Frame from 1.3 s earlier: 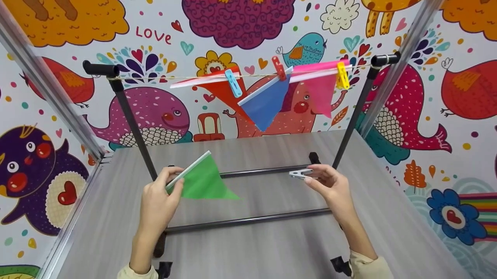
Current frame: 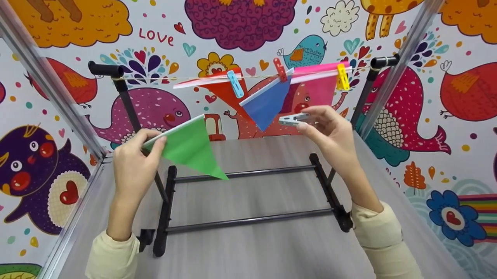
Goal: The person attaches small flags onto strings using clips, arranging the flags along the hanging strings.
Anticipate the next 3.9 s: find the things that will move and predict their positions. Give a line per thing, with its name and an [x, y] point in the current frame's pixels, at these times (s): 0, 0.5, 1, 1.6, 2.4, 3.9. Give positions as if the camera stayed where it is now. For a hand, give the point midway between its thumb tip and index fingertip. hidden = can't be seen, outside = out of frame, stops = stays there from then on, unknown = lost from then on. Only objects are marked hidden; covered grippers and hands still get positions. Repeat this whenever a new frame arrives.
green triangular flag: [189, 147] [182, 125] [176, 112] [179, 107] [177, 108] hidden
pale grey clothespin: [293, 119] [267, 99] [238, 91] [209, 75] [197, 77] [197, 77]
left hand: [163, 140] [153, 114] [147, 99] [153, 90] [153, 86] unknown
right hand: [300, 123] [274, 102] [245, 88] [215, 72] [198, 74] unknown

